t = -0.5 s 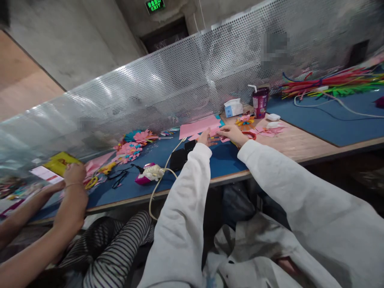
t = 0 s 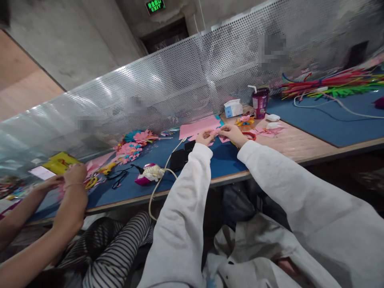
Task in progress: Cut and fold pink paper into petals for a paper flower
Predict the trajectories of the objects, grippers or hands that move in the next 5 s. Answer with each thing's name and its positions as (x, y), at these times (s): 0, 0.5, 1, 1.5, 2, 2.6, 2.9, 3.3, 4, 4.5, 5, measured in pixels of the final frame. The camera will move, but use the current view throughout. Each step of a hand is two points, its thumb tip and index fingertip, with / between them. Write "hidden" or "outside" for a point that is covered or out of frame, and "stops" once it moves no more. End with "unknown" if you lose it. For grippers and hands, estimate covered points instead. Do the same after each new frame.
left hand: (218, 133)/(212, 132) (219, 134)/(213, 132) (219, 134)/(213, 132) (210, 130)/(206, 131) (214, 132)/(210, 128) (216, 134)/(213, 133) stops
right hand: (215, 132)/(219, 132) (214, 132)/(220, 131) (215, 132)/(221, 131) (216, 133)/(216, 130) (214, 138)/(214, 138) (257, 117)/(258, 120) (225, 121)/(226, 126) (217, 138)/(220, 139) (216, 136)/(221, 139) stops

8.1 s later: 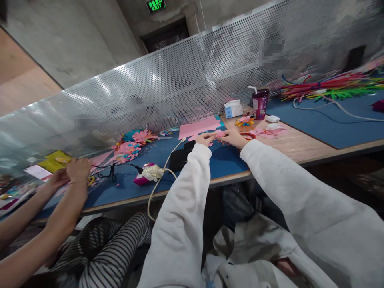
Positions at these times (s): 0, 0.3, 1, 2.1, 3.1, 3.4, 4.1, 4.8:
right hand: (216, 139)/(217, 141) (215, 140)/(217, 143) (215, 135)/(218, 138) (215, 137)/(220, 140) (215, 137)/(220, 141) (214, 135)/(217, 140) (219, 136)/(219, 135) (218, 137)/(213, 132)

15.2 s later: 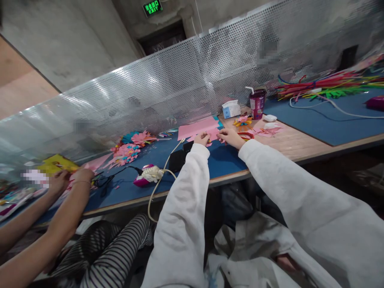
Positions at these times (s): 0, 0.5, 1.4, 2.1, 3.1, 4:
right hand: (216, 136)/(217, 138) (216, 135)/(218, 138) (218, 132)/(219, 135) (215, 134)/(212, 132) (214, 130)/(216, 133) (214, 133)/(216, 134)

